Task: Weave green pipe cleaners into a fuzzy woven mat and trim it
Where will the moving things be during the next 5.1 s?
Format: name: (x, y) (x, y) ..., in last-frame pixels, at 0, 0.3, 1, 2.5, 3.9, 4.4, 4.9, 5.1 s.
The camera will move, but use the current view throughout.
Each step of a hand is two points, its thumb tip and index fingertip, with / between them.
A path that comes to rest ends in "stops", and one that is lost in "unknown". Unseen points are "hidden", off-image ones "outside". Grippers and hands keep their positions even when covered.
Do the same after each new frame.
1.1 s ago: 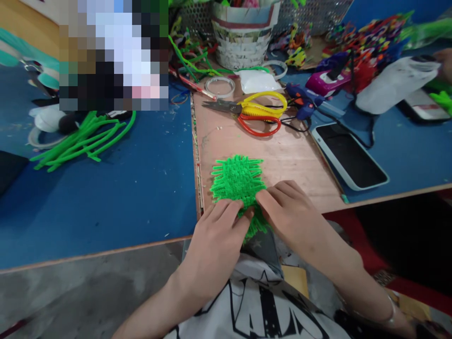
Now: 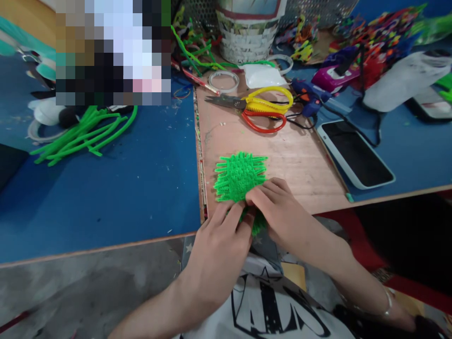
left hand: (246, 225)/(250, 220) (242, 225)/(251, 213) (244, 211)/(243, 192) (249, 212)/(246, 200) (246, 213)/(244, 200) (247, 214)/(246, 194) stops
right hand: (263, 208)/(251, 212) (269, 206)/(259, 212) (266, 204)/(252, 204) (263, 201)/(249, 202) (264, 202)/(255, 209) (273, 200)/(262, 201) (271, 196)/(264, 196) (268, 200)/(256, 198)

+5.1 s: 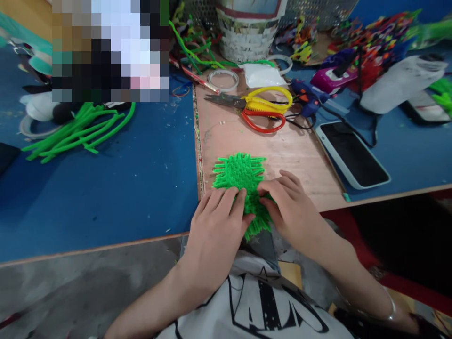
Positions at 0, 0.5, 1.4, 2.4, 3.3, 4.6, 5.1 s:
left hand: (248, 212)/(245, 192) (248, 211)/(244, 195) (245, 212)/(245, 193) (247, 212)/(244, 190) (246, 206)/(242, 182) stops
right hand: (267, 198)/(256, 197) (265, 196)/(252, 198) (263, 200)/(255, 208) (275, 190)/(271, 187) (259, 195)/(249, 198) (254, 194)/(246, 198) (250, 195)/(242, 200)

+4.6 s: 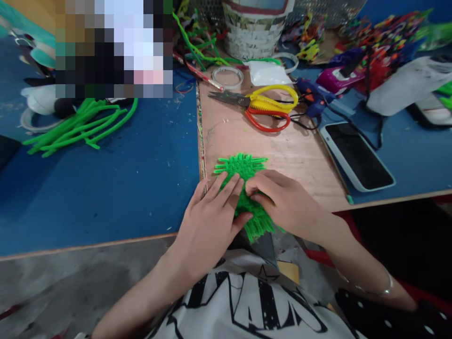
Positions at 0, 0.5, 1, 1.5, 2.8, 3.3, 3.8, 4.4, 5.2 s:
left hand: (248, 209)/(245, 184) (247, 209)/(244, 185) (249, 209)/(244, 180) (250, 211)/(235, 172) (242, 206)/(243, 189) (240, 205)/(240, 196) (243, 204)/(241, 199) (244, 199)/(243, 201) (243, 200)/(246, 191)
right hand: (258, 195)/(250, 198) (254, 195)/(246, 200) (258, 195)/(249, 199) (271, 196)/(266, 199) (255, 194)/(246, 197) (273, 194)/(265, 190) (269, 193)/(263, 191) (271, 193)/(262, 193) (269, 196)/(250, 193)

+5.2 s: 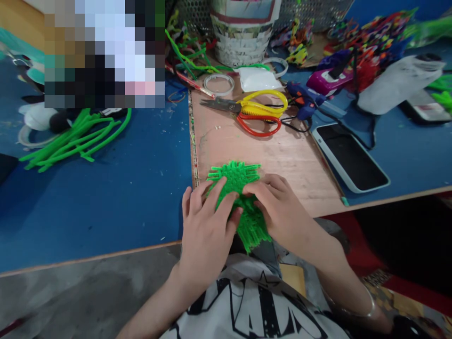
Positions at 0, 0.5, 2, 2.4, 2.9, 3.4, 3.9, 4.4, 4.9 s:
green woven pipe cleaner mat: (241, 203) (240, 204) (244, 204) (246, 214) (239, 209) (237, 192) (227, 157) (245, 170) (239, 194)
left hand: (235, 206)/(238, 197) (236, 206)/(236, 200) (218, 206)/(202, 183) (225, 199)/(215, 191) (214, 196)/(200, 201) (236, 212)/(224, 183) (236, 206)/(227, 188) (225, 197)/(224, 200) (218, 198)/(218, 191)
right hand: (261, 202)/(242, 199) (258, 207)/(238, 203) (276, 198)/(287, 199) (269, 196)/(271, 194) (265, 213)/(268, 193) (265, 196)/(265, 181) (253, 190)/(255, 178) (299, 155)/(283, 131) (260, 198)/(256, 184)

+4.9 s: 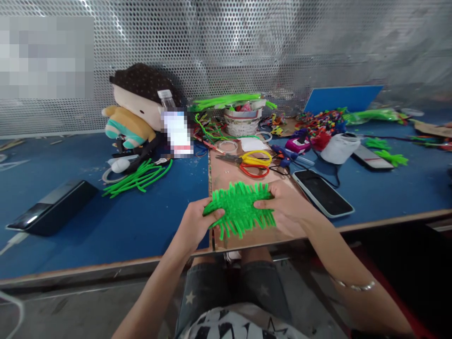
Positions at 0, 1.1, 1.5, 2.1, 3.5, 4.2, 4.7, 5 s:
green woven pipe cleaner mat: (240, 207) (244, 211) (242, 216) (240, 218) stops
left hand: (227, 210)/(227, 208) (219, 204)/(217, 210) (239, 217)/(239, 207) (231, 208)/(237, 205) (233, 209)/(236, 205) (234, 209)/(234, 206) (234, 211)/(236, 208) (232, 219)/(243, 212)
right hand: (251, 206)/(250, 201) (259, 198)/(266, 206) (254, 210)/(246, 202) (246, 207)/(241, 206) (248, 206)/(242, 205) (244, 208)/(241, 203) (261, 203)/(252, 200) (257, 208)/(247, 203)

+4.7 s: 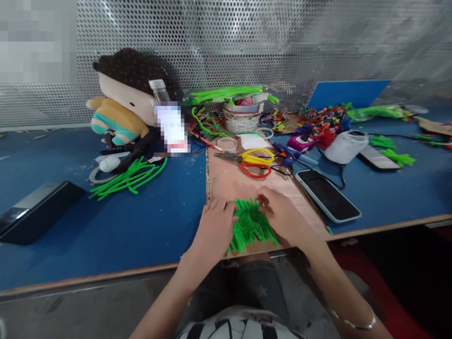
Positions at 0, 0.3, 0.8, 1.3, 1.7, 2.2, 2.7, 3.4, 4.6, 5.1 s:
left hand: (234, 216)/(236, 213) (232, 226)/(243, 217) (236, 227)/(242, 222) (237, 228)/(243, 220) (239, 228)/(245, 218) (230, 219)/(238, 214) (225, 217)/(238, 210) (221, 223)/(234, 197) (217, 221)/(214, 222) (221, 222)/(219, 227)
right hand: (263, 208)/(254, 204) (258, 212)/(248, 207) (258, 211)/(244, 210) (257, 209)/(249, 212) (261, 208)/(255, 213) (257, 216)/(246, 219) (252, 221)/(234, 216) (250, 223)/(230, 210) (264, 213)/(266, 200) (264, 207)/(269, 200)

